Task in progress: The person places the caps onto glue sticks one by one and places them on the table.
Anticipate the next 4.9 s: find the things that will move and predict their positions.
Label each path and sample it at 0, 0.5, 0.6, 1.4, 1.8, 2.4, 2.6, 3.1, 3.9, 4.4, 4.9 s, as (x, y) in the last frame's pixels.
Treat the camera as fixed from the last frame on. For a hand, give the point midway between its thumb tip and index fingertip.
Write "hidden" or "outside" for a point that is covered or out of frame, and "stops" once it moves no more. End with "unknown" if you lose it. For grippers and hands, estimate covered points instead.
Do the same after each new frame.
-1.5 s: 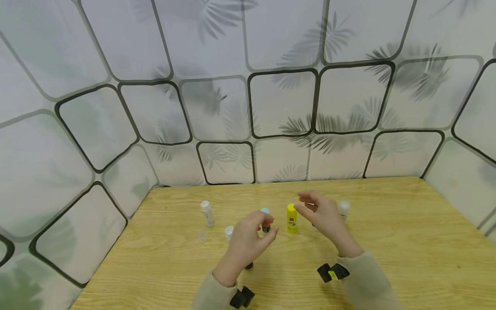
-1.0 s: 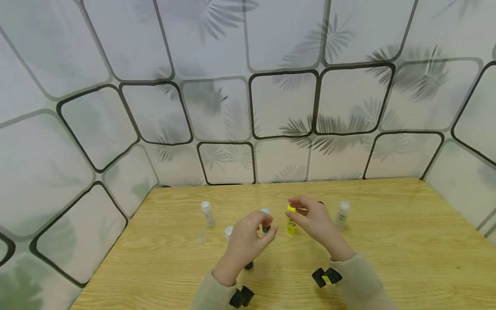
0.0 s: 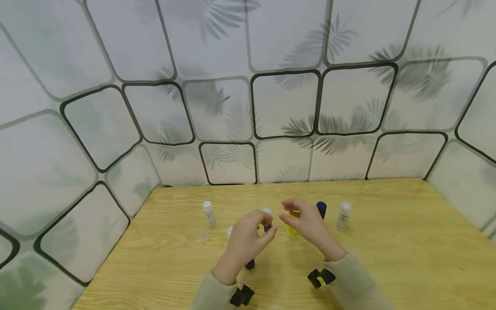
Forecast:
dark blue glue stick: (267, 222) (267, 222) (267, 222) (267, 218) (267, 219) (271, 216) (276, 215) (299, 214) (291, 217) (283, 224) (280, 224)
right hand: (280, 209) (269, 210) (267, 210) (264, 213) (264, 216) (269, 210) (276, 206) (301, 205) (297, 207) (288, 215) (285, 215)

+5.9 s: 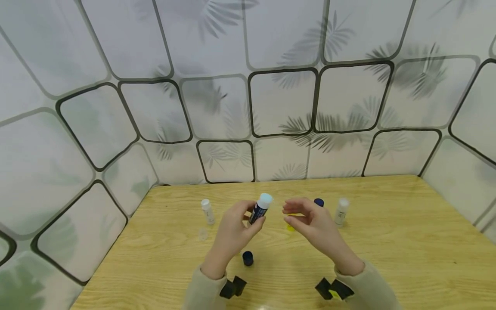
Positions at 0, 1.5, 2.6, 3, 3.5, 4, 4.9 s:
dark blue glue stick: (260, 209) (226, 198) (226, 201) (227, 201) (230, 202) (242, 207) (259, 217)
dark blue cap: (248, 258) (248, 258) (246, 258) (246, 259) (253, 246) (275, 227) (286, 215)
left hand: (262, 212) (230, 198) (230, 203) (231, 203) (233, 204) (245, 209) (262, 219)
right hand: (285, 211) (247, 239) (243, 259) (244, 262) (250, 248) (271, 227) (283, 216)

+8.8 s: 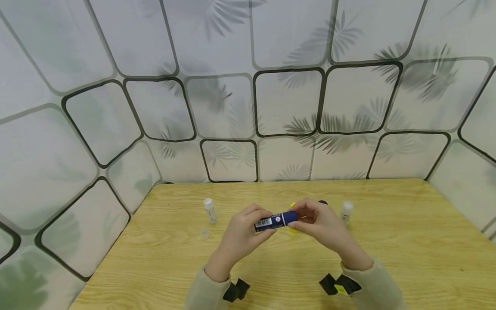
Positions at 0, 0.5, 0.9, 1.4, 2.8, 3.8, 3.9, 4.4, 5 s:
dark blue glue stick: (270, 222) (271, 221) (271, 221) (271, 221) (275, 221) (279, 223) (279, 222) (274, 216) (270, 208)
dark blue cap: (291, 218) (291, 218) (292, 217) (291, 216) (294, 215) (289, 211) (288, 210) (283, 204) (275, 197)
left hand: (275, 224) (275, 224) (276, 224) (276, 222) (275, 223) (281, 227) (281, 227) (273, 221) (254, 214)
right hand: (288, 218) (289, 218) (289, 217) (292, 216) (295, 212) (287, 208) (285, 208) (279, 203) (271, 197)

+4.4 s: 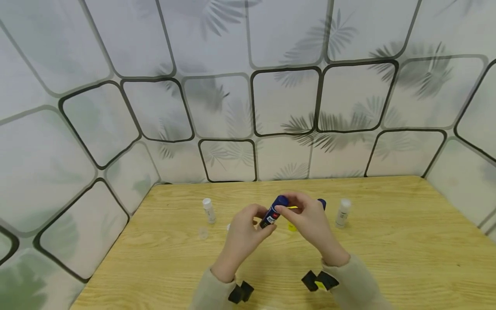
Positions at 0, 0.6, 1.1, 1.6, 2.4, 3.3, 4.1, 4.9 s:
dark blue cap: (281, 202) (273, 196) (270, 206) stops
white glue stick: (229, 227) (229, 227) (229, 227) (229, 227) (229, 227) (229, 227) (237, 234) (234, 233)
left hand: (272, 220) (252, 213) (250, 213) (251, 213) (251, 213) (243, 215) (237, 234) (235, 237)
right hand: (277, 202) (269, 196) (267, 205) (268, 206) (267, 206) (285, 201) (285, 204) unknown

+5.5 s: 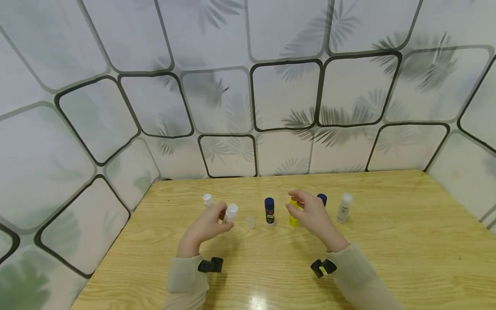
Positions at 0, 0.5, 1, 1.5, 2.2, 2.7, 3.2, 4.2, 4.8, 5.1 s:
white glue stick: (230, 214) (228, 199) (224, 196) (222, 196) (223, 196) (224, 197) (226, 198) (241, 203) (249, 205) (251, 206)
clear plastic cap: (251, 223) (251, 223) (251, 223) (251, 223) hidden hidden hidden (284, 213) (291, 197) (283, 199)
left hand: (232, 221) (231, 204) (227, 199) (225, 199) (227, 200) (228, 200) (230, 201) (243, 206) (252, 208) (255, 209)
right hand: (286, 200) (286, 200) (276, 202) (248, 211) (244, 224) (245, 225) (247, 232) (276, 212) (287, 194) (283, 193)

